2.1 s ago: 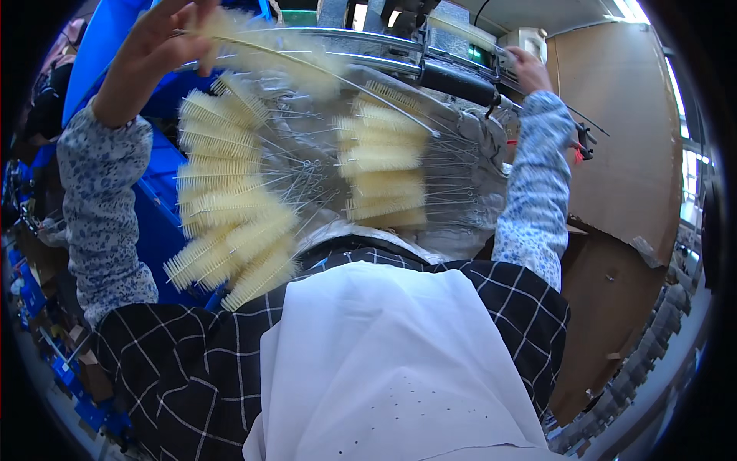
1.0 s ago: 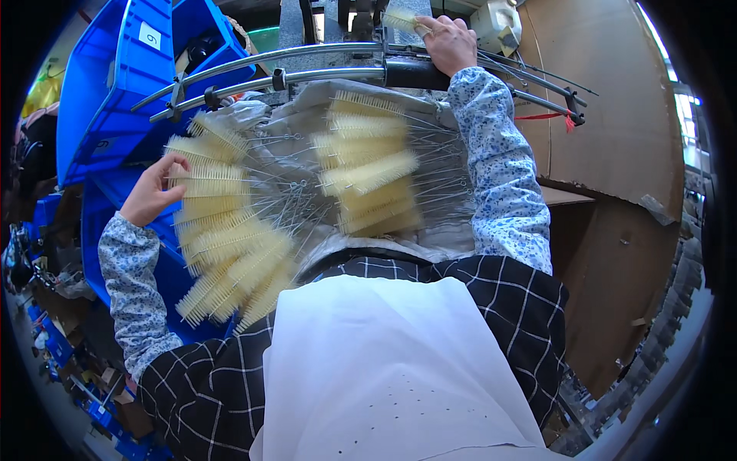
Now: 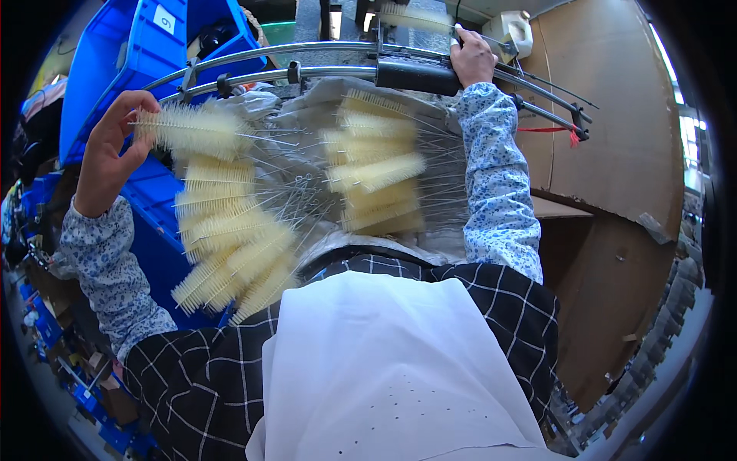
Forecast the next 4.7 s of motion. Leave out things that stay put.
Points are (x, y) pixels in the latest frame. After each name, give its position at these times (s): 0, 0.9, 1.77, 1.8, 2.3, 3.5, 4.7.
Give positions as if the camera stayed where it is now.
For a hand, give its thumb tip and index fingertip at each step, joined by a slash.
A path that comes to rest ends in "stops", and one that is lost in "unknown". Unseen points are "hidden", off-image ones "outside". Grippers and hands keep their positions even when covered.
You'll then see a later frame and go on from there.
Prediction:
cream bottle brush: (415, 17) (432, 22) (459, 20) (456, 20) (456, 27) (386, 172) (386, 172)
cream bottle brush: (193, 129) (142, 120) (300, 132) (297, 138) (301, 131) (406, 37) (448, 26)
left hand: (146, 141)/(155, 109) (95, 135)/(95, 110) (251, 110)/(256, 75) (243, 114)/(248, 79) (243, 119)/(260, 84) (265, 236)/(280, 173) (162, 241)/(170, 220)
right hand: (455, 42)/(459, 27) (470, 41)/(469, 31) (520, 47)/(504, 34) (519, 47)/(503, 33) (520, 51)/(508, 43) (437, 65)/(427, 48) (483, 48)/(493, 31)

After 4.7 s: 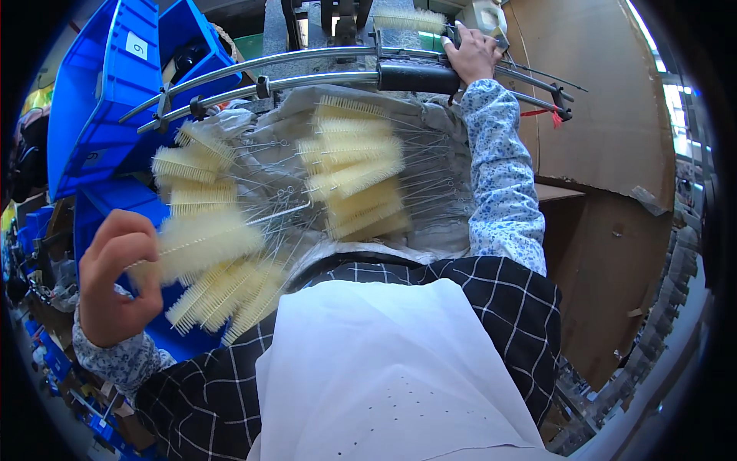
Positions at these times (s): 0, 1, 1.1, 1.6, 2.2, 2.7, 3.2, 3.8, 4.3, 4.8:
cream bottle brush: (409, 21) (340, 15) (372, 16) (435, 21) (377, 214) stops
cream bottle brush: (201, 244) (187, 246) (189, 242) (221, 196) (360, 43) (393, 22) (401, 19) (358, 17) (336, 15) (416, 18)
cream bottle brush: hidden hidden hidden hidden (229, 243) (229, 239) (203, 232) (175, 231) (172, 235) (181, 213)
left hand: (146, 274)/(149, 254) (128, 265)/(128, 253) (119, 285)/(113, 274) (155, 229)/(153, 190) (221, 251)/(225, 192) (201, 262)/(208, 239) (163, 260)/(168, 227) (130, 267)/(131, 235) (127, 267)/(127, 237) (115, 251)/(108, 209)
right hand: (448, 38)/(456, 20) (393, 34)/(395, 23) (404, 31)/(404, 20) (483, 41)/(477, 36) (398, 74)/(381, 54) (420, 35)/(408, 21) (436, 27)/(439, 10) (399, 34)/(401, 22) (389, 33)/(390, 21) (464, 26)/(462, 20)

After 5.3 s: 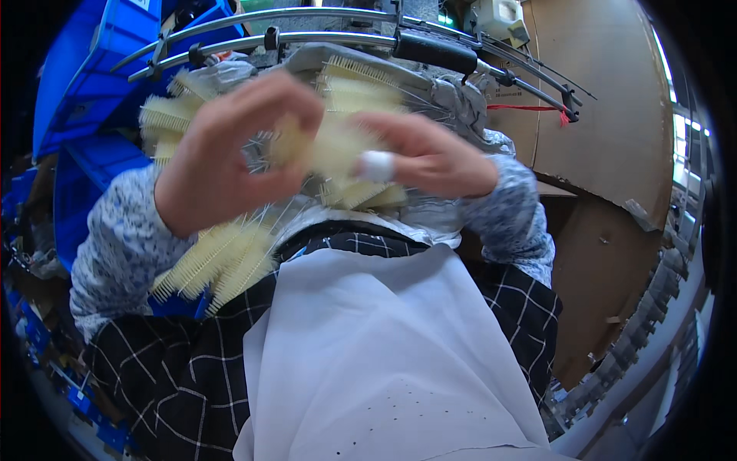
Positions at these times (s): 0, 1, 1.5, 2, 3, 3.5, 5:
cream bottle brush: (424, 23) (366, 170) (366, 170) (366, 170) hidden hidden hidden
cream bottle brush: (328, 148) outside outside outside outside (441, 96) hidden
cream bottle brush: (187, 267) (170, 252) (156, 257) (147, 264) (152, 245) (200, 205) (465, 20)
left hand: (272, 166)/(305, 124) (137, 286)/(128, 270) (128, 286)/(109, 273) (120, 292)/(98, 286) (126, 272)/(108, 261) (204, 206)/(198, 164) (242, 292)/(242, 244)
right hand: (367, 172)/(333, 131) (436, 11)/outside (463, 10)/outside (447, 14)/(451, 0) (478, 16)/(477, 6) (496, 96)/(484, 80) (487, 53)/(491, 30)

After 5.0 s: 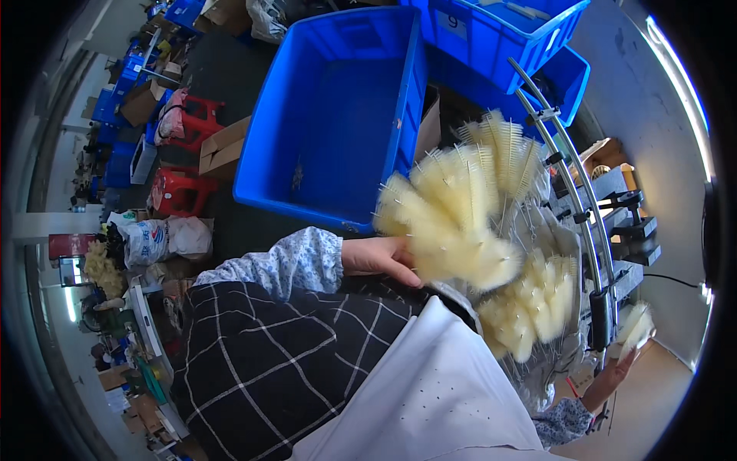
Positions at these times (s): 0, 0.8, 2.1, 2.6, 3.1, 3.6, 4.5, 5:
cream bottle brush: (633, 328) (626, 358) (634, 287) (635, 279) (635, 278) (628, 222) (638, 309) (529, 354)
cream bottle brush: hidden hidden (493, 226) (517, 216) (528, 156) (571, 121) (612, 259) (626, 298)
left hand: (419, 285)/(445, 260) (463, 206)/(487, 158) (492, 210)/(521, 217) (516, 191)/(531, 187) (522, 121)/(541, 117) (574, 77)/(592, 72) (641, 191)/(647, 187) (585, 278)/(608, 273)
right hand: (618, 353)/(631, 344) (610, 376)/(620, 369) (629, 311)/(637, 297) (634, 296)/(643, 284) (628, 315)/(638, 310) (622, 264)/(631, 260) (631, 354)/(633, 341) (615, 326)/(619, 314)

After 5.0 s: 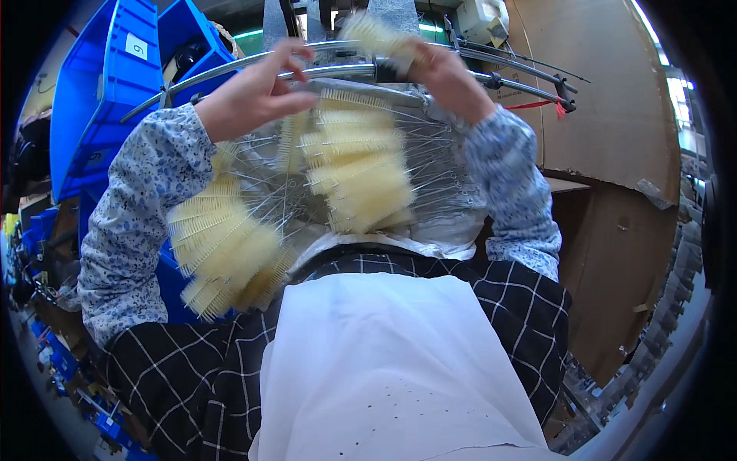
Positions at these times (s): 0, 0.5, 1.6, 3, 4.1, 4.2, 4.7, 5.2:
cream bottle brush: (378, 37) (393, 16) (400, 12) (419, 15) (388, 203) stops
cream bottle brush: (293, 141) (277, 161) (190, 202) (135, 96) (401, 13) (400, 13) (400, 15) (393, 9)
cream bottle brush: (249, 256) (249, 256) (249, 256) (249, 256) (249, 256) (249, 256) (238, 238) (239, 233)
left hand: (305, 105)/(318, 67) (260, 134)/(286, 125) (150, 199)/(156, 172) (77, 138)/(67, 95) (237, 297)/(258, 269) (232, 290)/(253, 263) (206, 259)/(220, 247) (187, 267)/(195, 256)
right hand: (407, 58)/(399, 48) (419, 27)/(411, 17) (445, 28)/(450, 12) (471, 17)/(472, 12) (422, 25)/(421, 12) (423, 25)/(420, 14) (420, 26)/(417, 17) (415, 20)/(406, 9)

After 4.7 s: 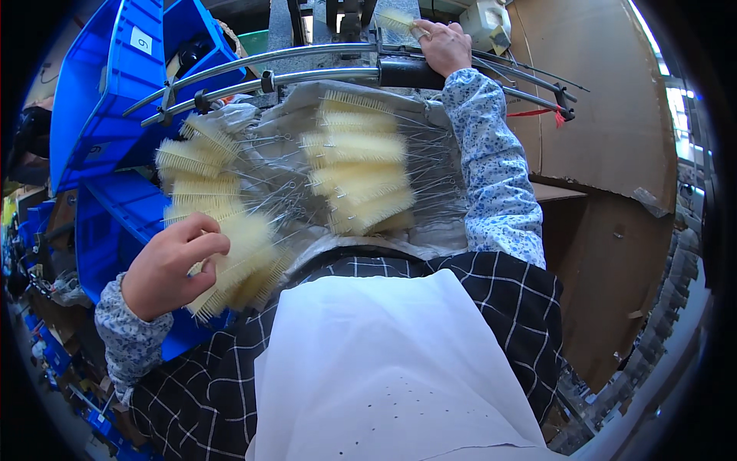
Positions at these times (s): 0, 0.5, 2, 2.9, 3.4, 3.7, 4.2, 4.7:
cream bottle brush: (398, 22) (391, 15) (406, 16) (468, 46) (528, 111) (549, 145) (527, 141) (532, 156)
cream bottle brush: (240, 244) (240, 244) (103, 226) (191, 202) hidden hidden hidden hidden
small tool on red ribbon: hidden hidden hidden hidden hidden hidden (558, 168) (567, 225)
left hand: (208, 262)/(222, 251) (192, 271)/(200, 262) (49, 263)/(36, 242) (133, 204)/(131, 183) (437, 228)/(435, 209) (490, 200)/(491, 223) (461, 224)/(472, 246) (459, 225)/(467, 245)
right hand: (418, 32)/(415, 23) (413, 26)/(404, 14) (445, 35)/(446, 23) (483, 135)/(471, 122) (481, 160)/(469, 155) (524, 137)/(503, 129) (571, 178)/(568, 166) (598, 223)/(593, 222)

